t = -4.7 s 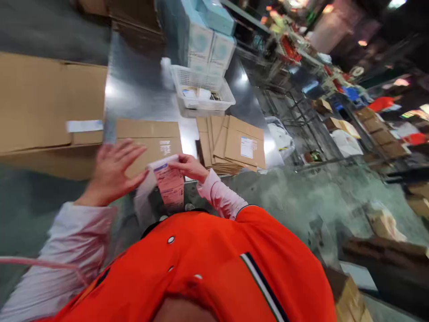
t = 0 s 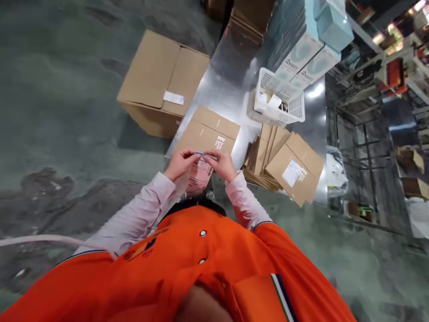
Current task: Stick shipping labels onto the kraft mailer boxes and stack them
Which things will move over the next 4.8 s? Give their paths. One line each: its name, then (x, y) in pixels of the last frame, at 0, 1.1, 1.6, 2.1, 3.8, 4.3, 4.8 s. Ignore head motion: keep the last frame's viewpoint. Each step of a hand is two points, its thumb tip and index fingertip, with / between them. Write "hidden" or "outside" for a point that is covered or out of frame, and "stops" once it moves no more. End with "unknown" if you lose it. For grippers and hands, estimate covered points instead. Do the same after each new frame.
strip of shipping labels: (199, 173) (179, 159) (195, 158) (215, 158) (183, 160) (200, 141) (207, 162)
flat kraft mailer box: (206, 137) (206, 137) (223, 123) (300, 168) (300, 168) (300, 168) hidden
flat kraft mailer box: hidden hidden hidden (214, 138) (208, 142) (251, 154) (306, 170)
left hand: (203, 156)/(197, 156) (183, 154)/(179, 158) unknown
right hand: (202, 157)/(202, 155) (191, 169)/(192, 156) (239, 153)/(245, 149) (238, 162)/(241, 156) (218, 157)/(225, 152) unknown

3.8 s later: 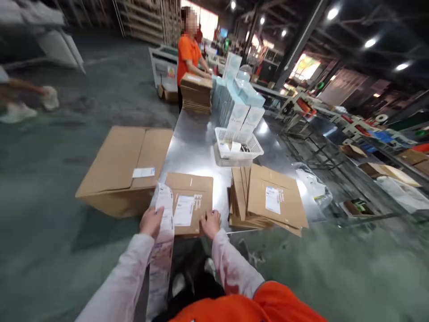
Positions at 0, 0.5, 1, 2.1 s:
strip of shipping labels: (162, 237) (175, 209) (187, 230) (183, 240)
flat kraft mailer box: (187, 203) (232, 200) (284, 196) (275, 189)
left hand: (166, 203)/(165, 204) (174, 195)/(173, 198) (195, 217)/(191, 212) (189, 238)/(185, 237)

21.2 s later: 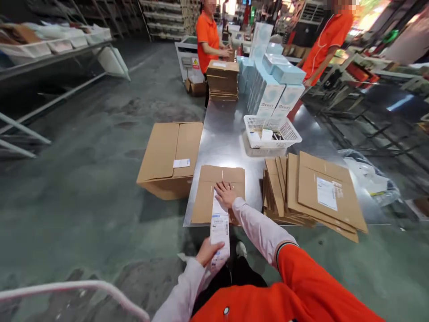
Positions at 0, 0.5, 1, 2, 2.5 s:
strip of shipping labels: hidden (208, 213) (203, 202) (220, 226) (218, 226)
flat kraft mailer box: (219, 194) (219, 194) (254, 178) (323, 188) (323, 188)
right hand: (216, 195)/(215, 186) (224, 211)/(224, 198) (300, 193)/(297, 185) (221, 220)/(220, 217) (221, 193)/(223, 192)

